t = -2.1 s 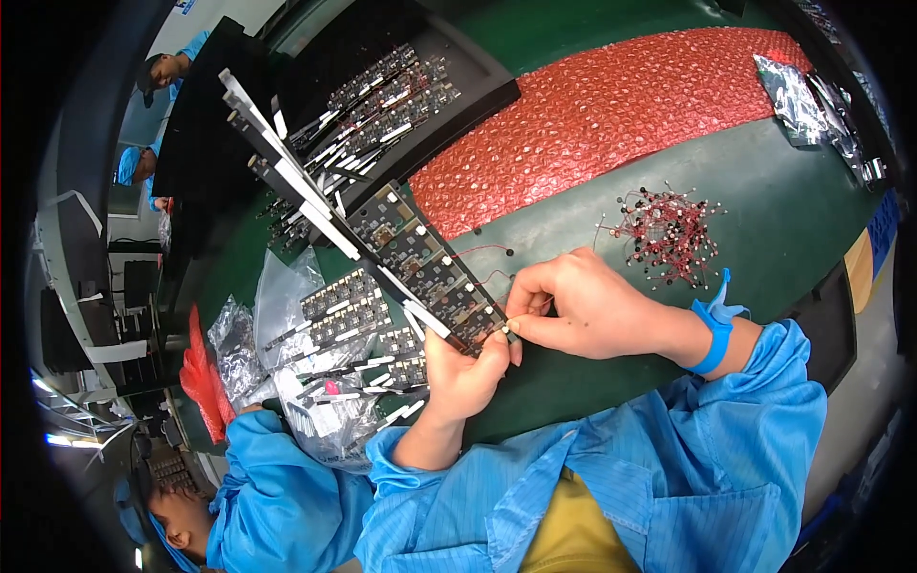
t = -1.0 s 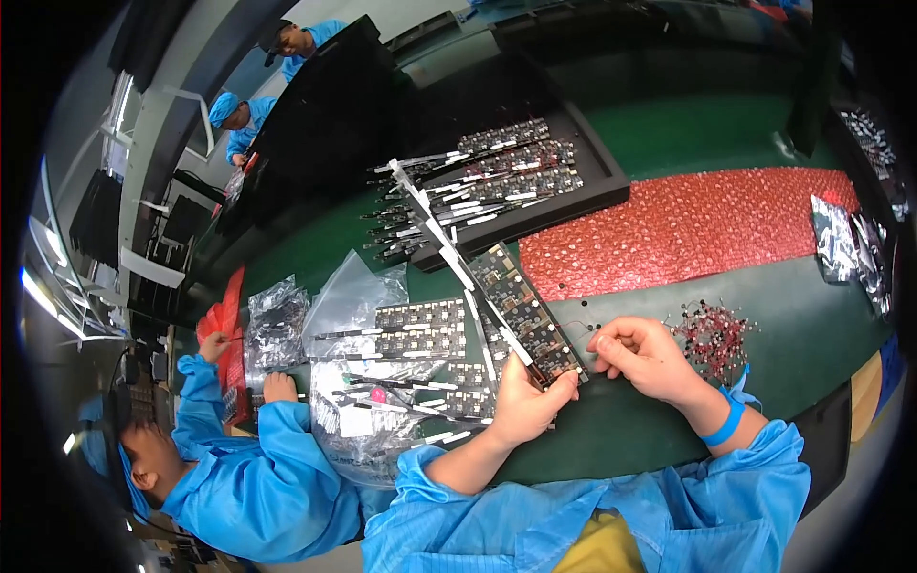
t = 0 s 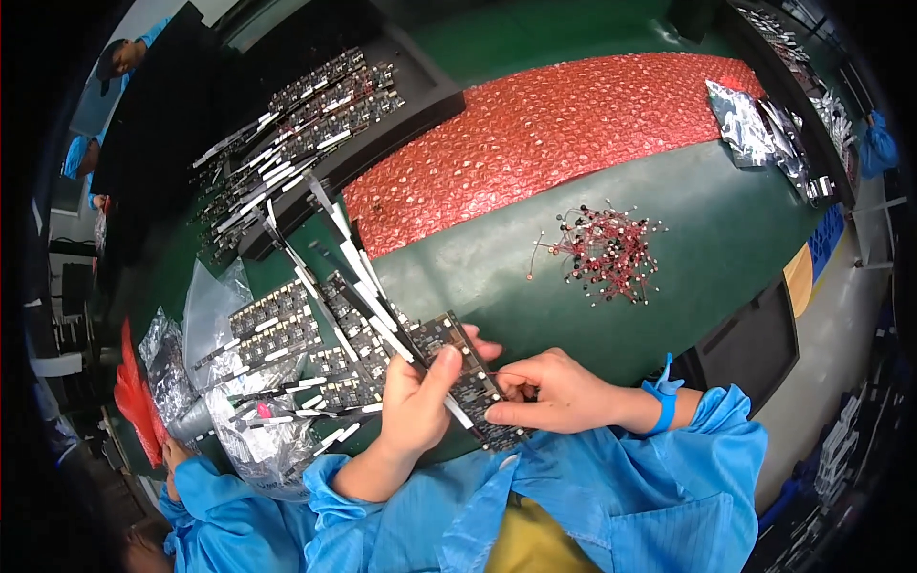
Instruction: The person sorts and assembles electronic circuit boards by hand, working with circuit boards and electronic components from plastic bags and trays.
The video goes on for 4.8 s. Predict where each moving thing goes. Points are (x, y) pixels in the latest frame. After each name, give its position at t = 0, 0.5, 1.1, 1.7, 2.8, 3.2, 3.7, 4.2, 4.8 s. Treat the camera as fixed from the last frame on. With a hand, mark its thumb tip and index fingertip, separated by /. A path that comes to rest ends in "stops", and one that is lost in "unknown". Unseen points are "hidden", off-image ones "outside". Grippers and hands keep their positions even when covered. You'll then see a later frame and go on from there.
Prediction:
black circuit board panel with ribbon cables: (467, 381) (438, 370) (440, 365) (424, 373) (408, 369) (432, 390) (437, 394) (434, 391) (435, 384)
small microphone with red and black wires: (486, 382) (505, 411) (500, 401) (488, 396) hidden hidden hidden hidden (492, 411)
small microphone with red and black wires: hidden hidden hidden (458, 287) (437, 339) stops
left hand: (459, 357)/(461, 319) (426, 333)/(441, 302) (433, 323)/(444, 288) (427, 342)/(431, 302) (423, 349)/(418, 316) (403, 341)/(427, 322) (407, 340)/(437, 338) (406, 344)/(428, 343) (416, 350)/(426, 343)
right hand: (498, 415)/(521, 408) (534, 252)/(534, 248) (548, 263)/(543, 251) (454, 280)/(441, 202) (453, 341)/(445, 326) (457, 336)/(453, 329) (455, 331)/(452, 321) (453, 332)/(454, 323) (454, 333)/(456, 329)

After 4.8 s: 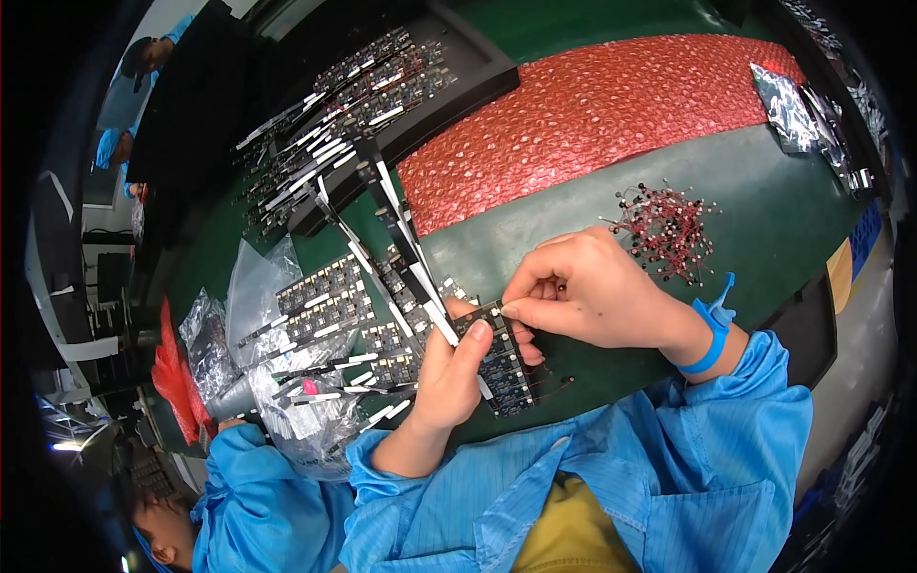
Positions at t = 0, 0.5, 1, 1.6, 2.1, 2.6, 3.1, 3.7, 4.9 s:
black circuit board panel with ribbon cables: (497, 360) (500, 360) (497, 365) (493, 350) (424, 262) (393, 297) (356, 320) (320, 343) (368, 278)
black foam tray: (368, 74) (368, 74) (368, 74) (368, 74) (368, 74) (368, 74) (368, 74) (371, 77) (475, 14)
small microphone with red and black wires: (553, 388) (564, 382) (565, 395) (571, 373) hidden hidden hidden hidden hidden
small microphone with red and black wires: (502, 308) (496, 311) (491, 319) (488, 281) (352, 170) hidden hidden hidden hidden
left hand: (480, 324)/(489, 318) (476, 322)/(488, 319) (475, 326)/(487, 330) (453, 300)/(468, 298) (352, 228)/(358, 199) (386, 277)/(381, 246) unknown
right hand: (521, 307)/(523, 303) (511, 310)/(512, 312) (505, 324)/(506, 323) (514, 288)/(502, 273) (501, 283)/(488, 261) (558, 263)/(544, 242) outside (452, 32)/(472, 34) (598, 1)/(597, 10)

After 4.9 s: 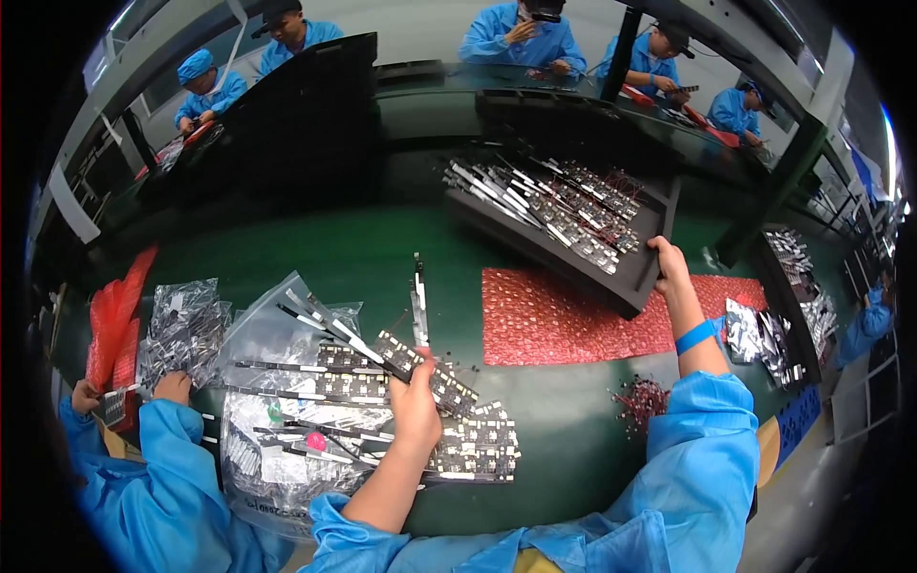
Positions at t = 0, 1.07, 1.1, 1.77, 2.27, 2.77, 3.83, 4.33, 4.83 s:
black circuit board panel with ribbon cables: (426, 372) (424, 379) (427, 377) (691, 313) (745, 188) (622, 228) (612, 227) (614, 232) (635, 234)
black foam tray: (570, 215) (598, 270) stops
left hand: (430, 362)/(426, 352) (427, 362)/(428, 343) (430, 360)/(430, 341) (697, 314)/(678, 308) (575, 471)/(575, 453) (568, 483)/(574, 463) unknown
right hand: (648, 238)/(643, 242) (584, 332)/(573, 337) (583, 337)/(572, 341) (689, 359)/(707, 321) (736, 194)/(745, 181) (626, 250)/(634, 234) (608, 251)/(620, 240) (611, 254)/(624, 231) (633, 247)/(647, 234)

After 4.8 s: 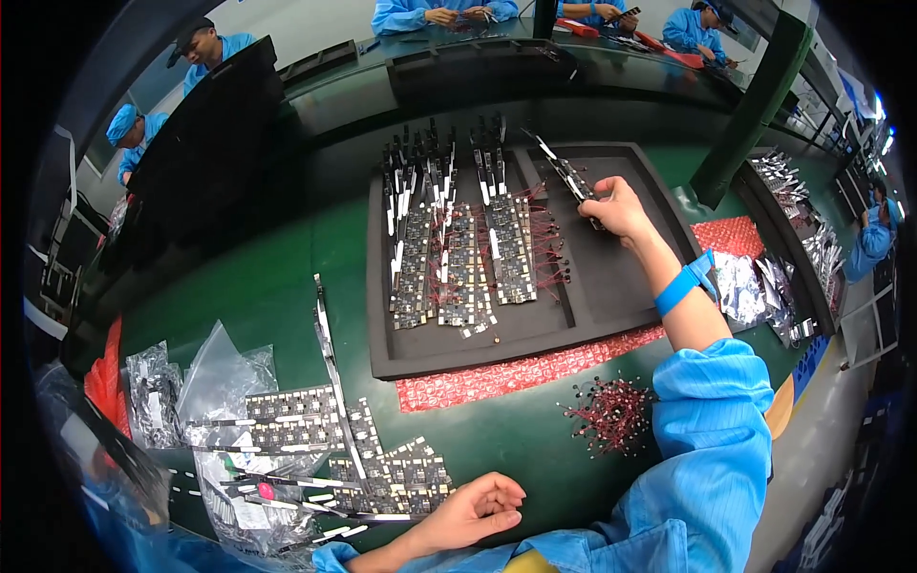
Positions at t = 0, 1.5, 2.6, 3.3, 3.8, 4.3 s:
black circuit board panel with ribbon cables: (583, 192) (574, 228) stops
black circuit board panel with ribbon cables: (364, 435) (364, 435) (371, 446) (429, 524) (432, 500) (455, 509)
left hand: (516, 517)/(521, 496) (554, 544)/(555, 523) (401, 508)/(377, 495) (426, 467)/(446, 438) (422, 451)/(438, 431) (436, 462)/(463, 450)
right hand: (582, 209)/(600, 188) (610, 323)/(612, 310) (384, 438)/(395, 416) (458, 499)/(462, 474) (487, 498)/(493, 476) (611, 394)/(612, 381)

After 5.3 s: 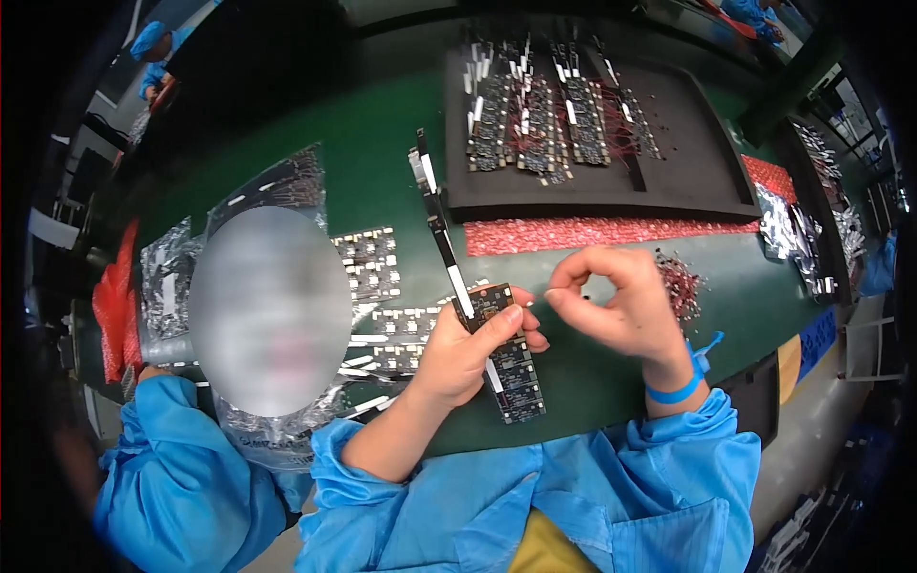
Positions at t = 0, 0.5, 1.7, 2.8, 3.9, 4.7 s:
small microphone with red and black wires: (546, 298) (529, 292) (517, 296) (515, 304) (512, 268) (526, 272)
left hand: (521, 313)/(530, 297) (506, 301)/(512, 301) (483, 297)/(496, 303) (500, 300)/(496, 313) (492, 318)/(500, 278) (516, 326)/(525, 294)
right hand: (567, 292)/(568, 284) (544, 288)/(545, 284) (536, 295)/(538, 302) (524, 305)/(521, 303) (648, 231)/(650, 225) (638, 267)/(644, 265)

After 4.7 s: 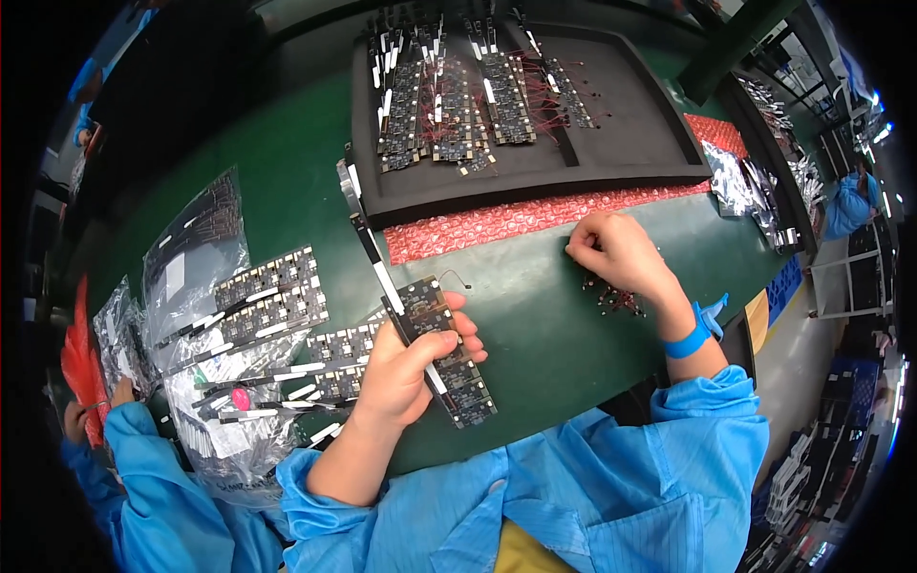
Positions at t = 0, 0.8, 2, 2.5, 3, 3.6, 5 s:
black circuit board panel with ribbon cables: (446, 354) (430, 345) (440, 364) (441, 363) (444, 360) (443, 371) (439, 334)
small microphone with red and black wires: (453, 275) (435, 266) (446, 280) (450, 281) (451, 279) (451, 283) hidden
small microphone with red and black wires: (569, 246) (463, 301) (452, 323) (454, 322) (452, 321) (454, 325) (434, 274)
left hand: (450, 335)/(457, 298) (438, 311)/(438, 279) (426, 325)/(449, 314) (435, 322)/(452, 312) (439, 320)/(456, 310) (440, 323)/(458, 320) (435, 323)/(442, 294)
right hand: (581, 247)/(588, 244) (479, 296)/(471, 268) (464, 320)/(468, 311) (465, 322)/(472, 314) (464, 323)/(470, 316) (460, 320)/(462, 314) (446, 278)/(451, 268)

